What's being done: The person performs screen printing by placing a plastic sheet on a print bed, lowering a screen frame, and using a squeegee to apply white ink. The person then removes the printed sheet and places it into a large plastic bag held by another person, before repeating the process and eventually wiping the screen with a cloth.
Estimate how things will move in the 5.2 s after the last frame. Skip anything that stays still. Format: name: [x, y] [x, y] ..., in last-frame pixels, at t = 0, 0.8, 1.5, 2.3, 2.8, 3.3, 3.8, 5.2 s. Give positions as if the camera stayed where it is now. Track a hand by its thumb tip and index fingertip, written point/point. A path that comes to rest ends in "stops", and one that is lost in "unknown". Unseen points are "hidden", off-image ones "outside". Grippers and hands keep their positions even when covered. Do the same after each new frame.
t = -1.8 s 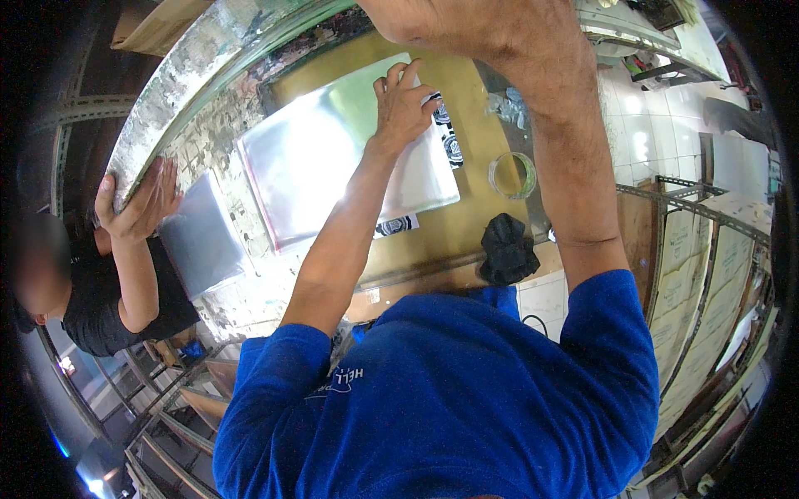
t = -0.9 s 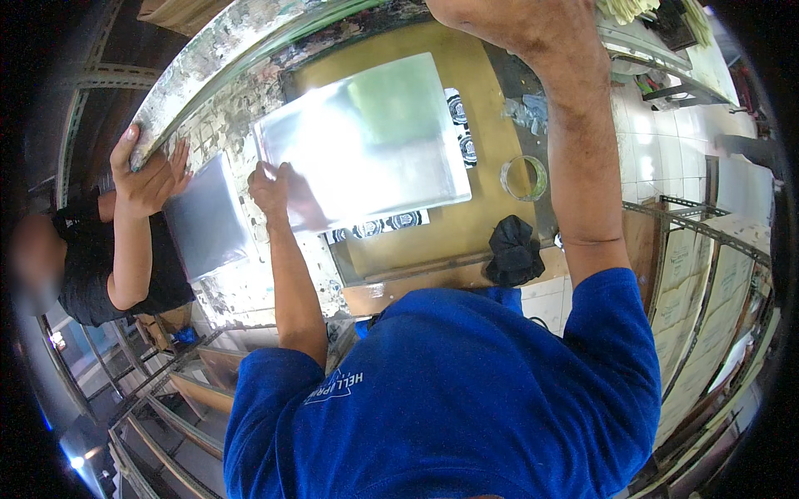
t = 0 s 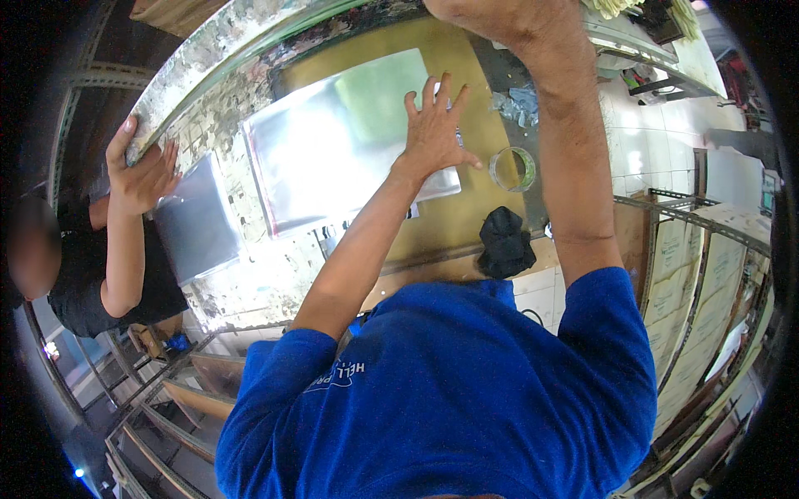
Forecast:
wooden screen printing frame with green mesh: [275, 25] [334, 83] [388, 101] [390, 112] [391, 109] [389, 112] [389, 109] [378, 108]
clear plastic sheet: [350, 143] [285, 167] stops
small grey-blue rag: [516, 106] hidden hidden [501, 54] [405, 71] [405, 71] [405, 71] [381, 114]
white plastic jug: hidden hidden [517, 8] [517, 8] [521, 3] [504, 23] outside [493, 1]
roll of clear tape: [512, 170] [512, 170] [521, 174] [537, 182] stops
left hand: [476, 157]/[468, 90] [313, 159]/[298, 141] [310, 217]/[278, 207] [366, 227]/[314, 220] stops
right hand: outside [438, 81]/[452, 31] [525, 205]/[525, 191] [504, 67]/[504, 51] [503, 6]/outside [520, 33]/[488, 11] [519, 14]/outside [378, 138]/[381, 108]

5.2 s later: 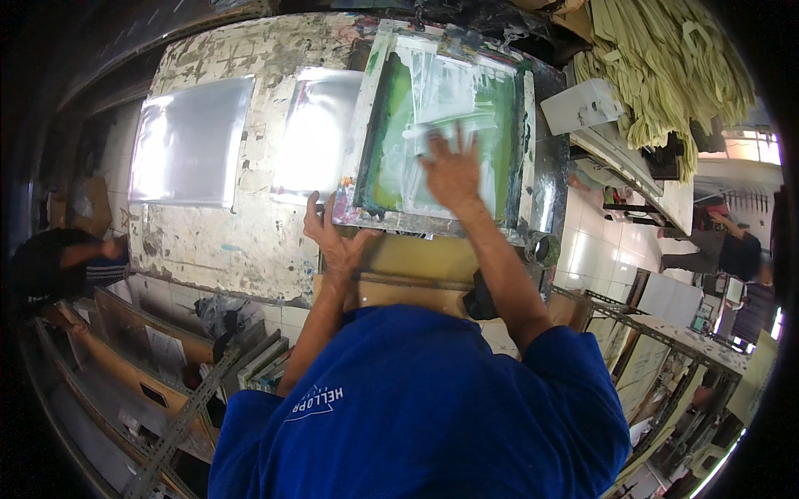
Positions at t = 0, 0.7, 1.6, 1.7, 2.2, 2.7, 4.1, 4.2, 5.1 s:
small grey-blue rag: [431, 137] [413, 176] [446, 152] [487, 118] [402, 189] [452, 188] hidden hidden hidden
small ink-stained squeegee: [459, 44] [459, 44] [459, 44] [459, 44] [459, 44] [459, 44] [457, 54] [444, 89] [450, 174]
right hand: [422, 155]/[436, 132] [401, 200]/[408, 173] [449, 180]/[446, 156] [476, 130]/[483, 111] [411, 217]/[398, 189] [452, 211]/[446, 184] [455, 67]/[461, 25] [440, 105]/[449, 54] [455, 194]/[446, 138]

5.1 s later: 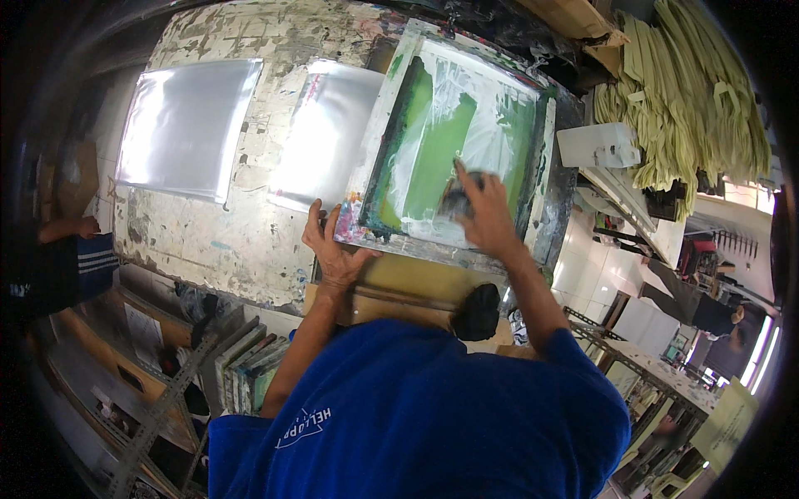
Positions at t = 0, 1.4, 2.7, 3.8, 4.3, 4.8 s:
wooden screen printing frame with green mesh: [458, 150] [460, 152] [502, 163] [483, 151] [500, 169] [477, 163]
black cloth: [476, 312] [476, 312] [486, 262] hidden [471, 292] [540, 276]
small ink-stained squeegee: [459, 198] [470, 132] [503, 56] stops
left hand: [385, 251]/[337, 206] [384, 250]/[335, 205] [392, 212]/[327, 150] [394, 245]/[330, 180] [391, 211]/[328, 150] [382, 230]/[326, 177]
right hand: [460, 217]/[461, 161] [468, 148]/[472, 100] [502, 268]/[498, 247] [501, 168]/[487, 160] [499, 302]/[517, 292] [538, 295]/[547, 271]

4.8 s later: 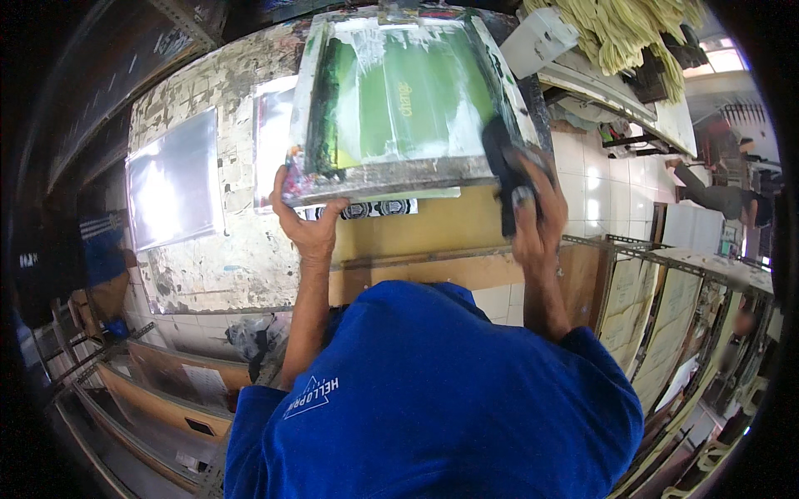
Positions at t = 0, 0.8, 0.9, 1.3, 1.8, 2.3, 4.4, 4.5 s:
wooden screen printing frame with green mesh: [407, 102] [404, 106] [405, 101] [415, 100] [409, 87] [407, 84] [399, 110] [401, 109]
black cloth: [506, 172] [464, 162] [522, 216] [472, 237] hidden hidden [493, 234] [493, 234]
left hand: [348, 197]/[282, 170] [362, 208]/[294, 185] [355, 198]/[290, 175] [344, 185]/[272, 158] [348, 192]/[273, 162] [350, 193]/[272, 163] [370, 219]/[315, 194] [370, 219]/[315, 194]
right hand: [513, 192]/[510, 163] [468, 171]/[466, 157] [526, 207]/[523, 195] [487, 255]/[483, 233] [466, 117]/[436, 99] [475, 101]/[448, 93] [405, 27]/[399, 13] [406, 29]/[400, 14]

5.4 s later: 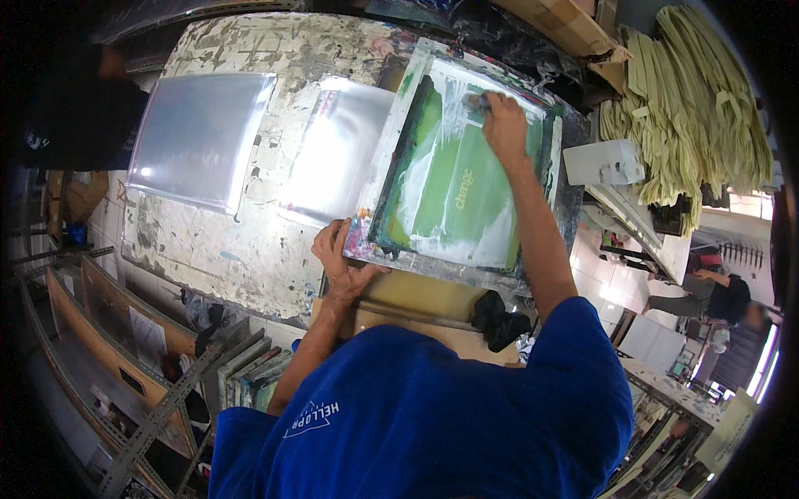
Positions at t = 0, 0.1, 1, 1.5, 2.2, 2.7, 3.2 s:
wooden screen printing frame with green mesh: [461, 173] [461, 173] [459, 170] [467, 170] [461, 172] [461, 171] [501, 129]
clear plastic sheet: [337, 152] [337, 152] [337, 152] [337, 152] [337, 152] [337, 152] [410, 195]
small ink-stained squeegee: [478, 106] [493, 83] [515, 113] [473, 209] [466, 167] [499, 172] [627, 152]
right hand: [490, 113]/[488, 96] [498, 93]/[497, 75] [513, 121]/[519, 105] [478, 222]/[474, 186] [464, 183]/[469, 139] [499, 177]/[511, 154] [615, 171]/[647, 149]

